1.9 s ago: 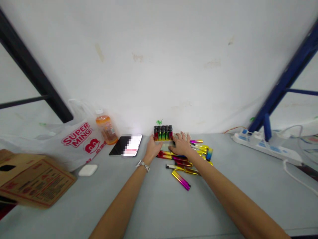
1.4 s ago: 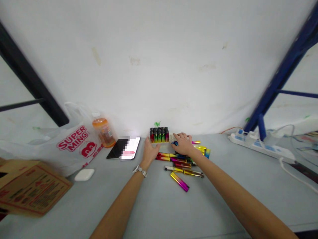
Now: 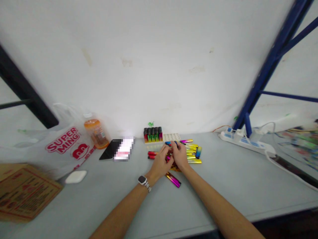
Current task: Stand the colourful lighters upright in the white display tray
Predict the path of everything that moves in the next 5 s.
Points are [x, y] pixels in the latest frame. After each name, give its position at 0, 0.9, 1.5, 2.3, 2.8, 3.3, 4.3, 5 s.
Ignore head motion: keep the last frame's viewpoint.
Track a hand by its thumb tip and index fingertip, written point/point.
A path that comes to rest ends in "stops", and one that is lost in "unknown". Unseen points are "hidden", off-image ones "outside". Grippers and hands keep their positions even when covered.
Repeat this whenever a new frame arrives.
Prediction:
blue and gold lighter: [173, 149] [173, 149] [174, 148] [175, 146] [173, 144] [172, 137] [162, 132] [162, 132]
right hand: [172, 141]/[172, 150] [172, 142]/[172, 150] [172, 144]/[172, 150] [170, 141]/[172, 149] [170, 143]/[173, 143] [168, 136]/[171, 137] [161, 127]/[163, 130] [165, 129]/[163, 128]

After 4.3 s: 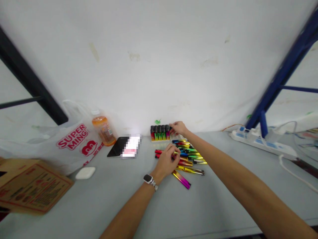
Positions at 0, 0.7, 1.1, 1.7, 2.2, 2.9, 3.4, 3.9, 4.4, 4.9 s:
blue and gold lighter: hidden hidden hidden [182, 147] [182, 148] [177, 142] [177, 145] [180, 148] stops
left hand: [178, 155]/[180, 155] [178, 155]/[180, 155] [178, 155]/[181, 155] [168, 148]/[170, 147] [171, 149]/[172, 149] [175, 152]/[175, 148] [168, 145]/[168, 146] [173, 148]/[175, 148] stops
right hand: [169, 125]/[170, 127] [173, 127]/[171, 126] [176, 131]/[171, 124] [181, 151]/[180, 148] [180, 154]/[183, 152] [173, 140]/[175, 146] [172, 139]/[173, 148] [174, 143]/[176, 152] stops

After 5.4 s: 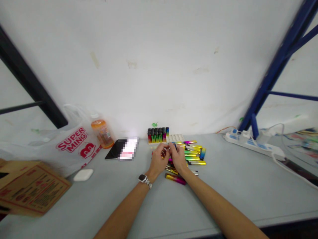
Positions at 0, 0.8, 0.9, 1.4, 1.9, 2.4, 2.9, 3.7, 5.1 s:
blue and gold lighter: [174, 148] [174, 149] [174, 149] [174, 146] [171, 133] [166, 132] stops
left hand: [169, 150]/[170, 149] [168, 150]/[171, 150] [168, 150]/[170, 150] [165, 149]/[169, 148] [167, 151]/[170, 150] [167, 151]/[170, 151] [168, 151]/[170, 151] [168, 152]/[171, 151] [160, 147]/[162, 145]
right hand: [170, 143]/[171, 152] [170, 144]/[171, 152] [170, 144]/[171, 152] [172, 139]/[173, 140] [173, 133]/[172, 130] [169, 132]/[168, 130] [170, 131]/[166, 129] [172, 143]/[172, 142] [170, 137]/[172, 139]

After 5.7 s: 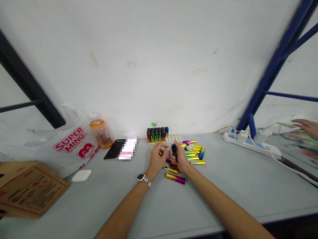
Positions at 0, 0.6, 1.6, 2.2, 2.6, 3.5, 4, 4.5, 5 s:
blue and gold lighter: [174, 150] [175, 150] [175, 151] hidden hidden [174, 147] [169, 136] [166, 134] [166, 134]

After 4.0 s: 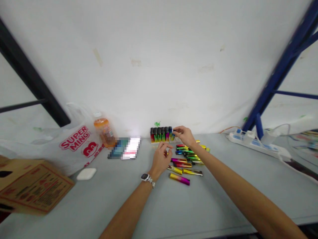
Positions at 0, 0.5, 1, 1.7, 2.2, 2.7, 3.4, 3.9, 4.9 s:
right hand: [173, 132]/[173, 131] [171, 132]/[169, 130] [171, 132]/[169, 131] [182, 138]/[176, 133] [187, 155]/[186, 151] [177, 151]/[176, 149] [178, 140]/[175, 146] [182, 142]/[180, 153] [182, 143]/[180, 153]

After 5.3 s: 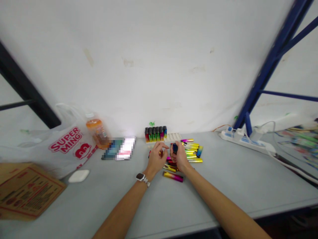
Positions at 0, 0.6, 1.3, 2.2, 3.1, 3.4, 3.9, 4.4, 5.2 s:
blue and gold lighter: [175, 149] [175, 149] [175, 149] [168, 139] [164, 134] stops
left hand: [165, 150]/[169, 150] [166, 150]/[169, 150] [166, 150]/[169, 150] [165, 151]/[169, 150] [153, 145]/[155, 144] [154, 145]/[156, 144] [161, 148]/[164, 147] [173, 151]/[176, 151] [197, 161]/[195, 147]
right hand: [175, 141]/[173, 152] [175, 142]/[173, 151] [175, 141]/[172, 152] [167, 139]/[167, 139] [166, 136]/[164, 132] [166, 134]/[164, 132] [170, 136]/[165, 130] [188, 142]/[183, 141] [199, 156]/[189, 152]

